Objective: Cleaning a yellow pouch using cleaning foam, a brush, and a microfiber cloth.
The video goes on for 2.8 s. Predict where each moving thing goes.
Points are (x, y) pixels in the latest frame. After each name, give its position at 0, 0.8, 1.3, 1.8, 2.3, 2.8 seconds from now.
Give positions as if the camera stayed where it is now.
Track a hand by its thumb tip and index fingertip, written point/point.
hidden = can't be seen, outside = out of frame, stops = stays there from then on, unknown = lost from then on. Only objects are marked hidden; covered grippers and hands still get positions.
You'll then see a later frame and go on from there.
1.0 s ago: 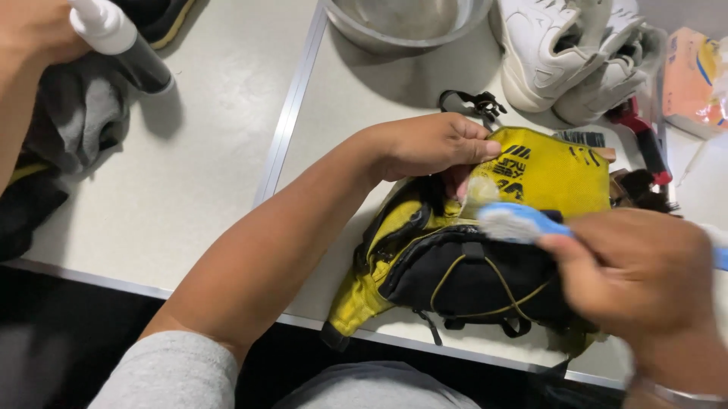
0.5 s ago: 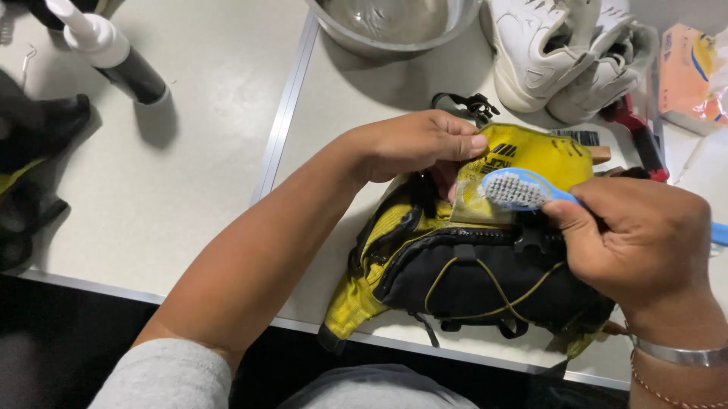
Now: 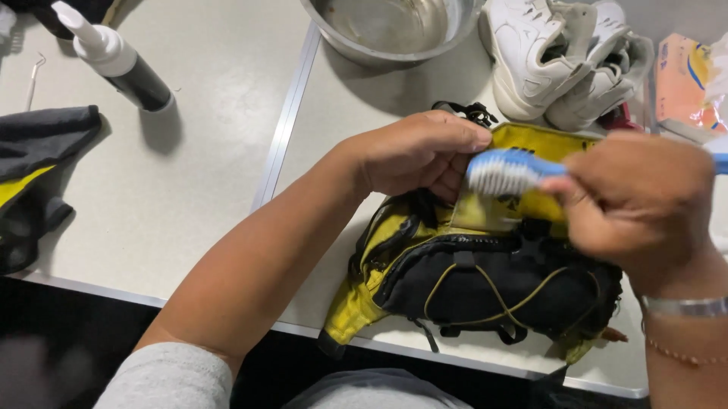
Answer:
yellow and black pouch: (483, 248) (483, 245) (484, 244) (492, 255) (484, 268) (467, 256)
blue scrub brush with white bristles: (546, 173) (547, 155) (546, 175) outside (646, 288) (539, 256)
left hand: (489, 142)/(504, 170) (481, 141)/(483, 162) (482, 140)/(497, 172) (478, 205)/(584, 135) (530, 209)/(508, 210) (517, 190)/(517, 207)
right hand: (532, 177)/(576, 202) (532, 176)/(557, 198) (533, 197)/(564, 219) outside/(722, 250) (661, 307)/(665, 282) (552, 251)/(548, 244)

